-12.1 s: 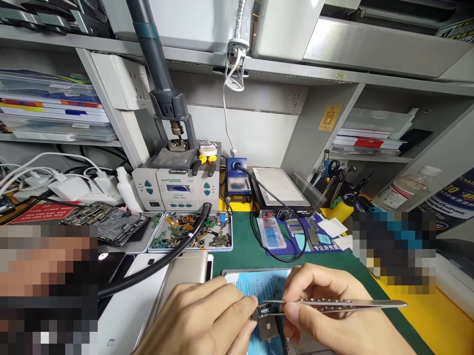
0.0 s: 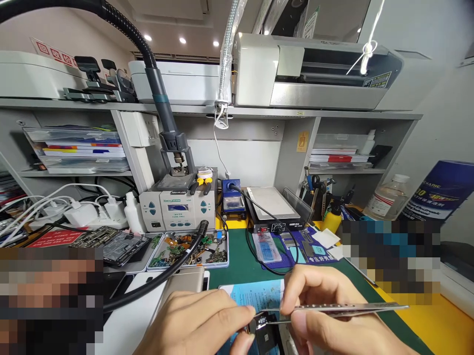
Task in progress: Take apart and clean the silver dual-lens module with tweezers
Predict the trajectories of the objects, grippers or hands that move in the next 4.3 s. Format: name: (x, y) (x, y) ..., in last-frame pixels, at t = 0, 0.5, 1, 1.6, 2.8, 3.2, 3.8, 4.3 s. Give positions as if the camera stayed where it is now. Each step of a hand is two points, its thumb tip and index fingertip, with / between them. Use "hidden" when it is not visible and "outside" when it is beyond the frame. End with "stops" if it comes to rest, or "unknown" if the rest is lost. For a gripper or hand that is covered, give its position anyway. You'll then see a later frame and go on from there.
metal tweezers: (337, 311) (329, 308) (320, 278) (327, 269) (331, 296) (333, 297) (334, 302) (332, 289)
right hand: (288, 311)/(287, 315) (291, 315)/(288, 315) (293, 249)/(291, 289) (299, 278)/(299, 277) (299, 322)/(294, 304) (305, 325)/(299, 308) (301, 333)/(293, 317) (299, 308)/(297, 302)

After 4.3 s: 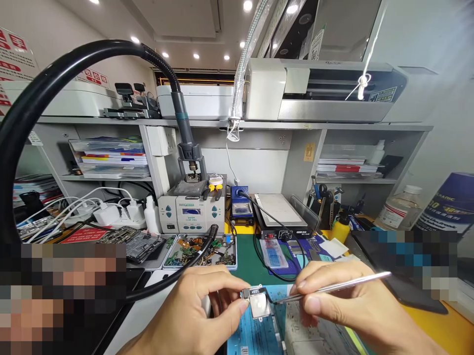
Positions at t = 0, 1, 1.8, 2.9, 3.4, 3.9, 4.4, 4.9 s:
metal tweezers: (333, 288) (317, 272) (323, 276) (324, 280) (312, 275) (308, 278) (309, 277) (311, 276)
small silver module with flex cable: (259, 303) (269, 325) (268, 323) hidden (268, 318) stops
left hand: (244, 299)/(254, 302) (247, 317)/(262, 310) (244, 317)/(261, 306) unknown
right hand: (303, 304)/(300, 298) (298, 273)/(297, 280) (305, 283)/(305, 287) (308, 298)/(306, 295) (295, 278)/(301, 293) (290, 282)/(295, 294) (290, 279)/(296, 291) (293, 278)/(297, 290)

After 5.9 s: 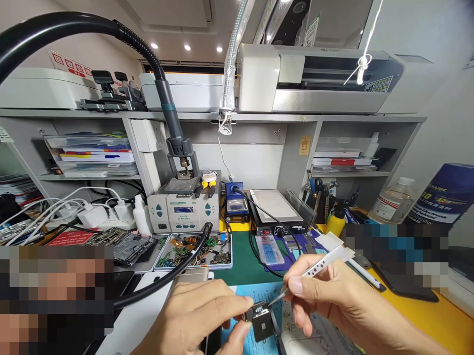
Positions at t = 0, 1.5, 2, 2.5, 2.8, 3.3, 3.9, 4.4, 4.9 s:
metal tweezers: (306, 274) (306, 275) (306, 274) (305, 274) (306, 275) (305, 274) (304, 276) (304, 274) (328, 282)
small silver module with flex cable: (262, 321) hidden (261, 320) (261, 320) (261, 320) (261, 317) (261, 318) (260, 315) (256, 308)
right hand: (285, 277)/(290, 287) (284, 280)/(290, 289) (287, 274)/(290, 285) (285, 276)/(291, 289) (284, 279)/(288, 287) (285, 275)/(291, 287) (285, 279)/(292, 292) (283, 278)/(290, 289) (298, 300)/(291, 288)

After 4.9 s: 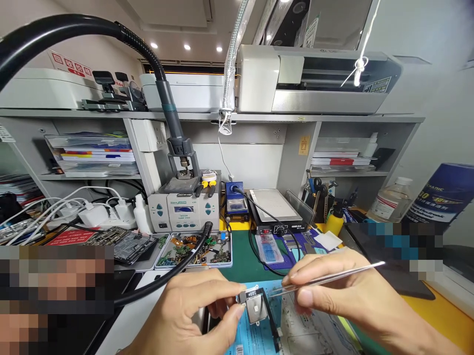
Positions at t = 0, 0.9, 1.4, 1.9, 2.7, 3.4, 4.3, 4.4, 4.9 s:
metal tweezers: (326, 279) (323, 280) (315, 275) (310, 271) (308, 270) (300, 269) (311, 269) stops
left hand: (236, 302)/(253, 295) (235, 304)/(250, 298) (235, 305)/(251, 300) (237, 306)/(252, 296) (237, 302)/(254, 296) (239, 298)/(255, 293) (236, 300)/(249, 292) (236, 299)/(248, 291) (235, 296)/(250, 285)
right hand: (297, 296)/(290, 285) (295, 296)/(290, 292) (292, 285)/(288, 286) (290, 277)/(289, 280) (288, 275)/(290, 283) (284, 268)/(288, 284) (289, 273)/(286, 272) (290, 275)/(286, 272) (290, 285)/(286, 279)

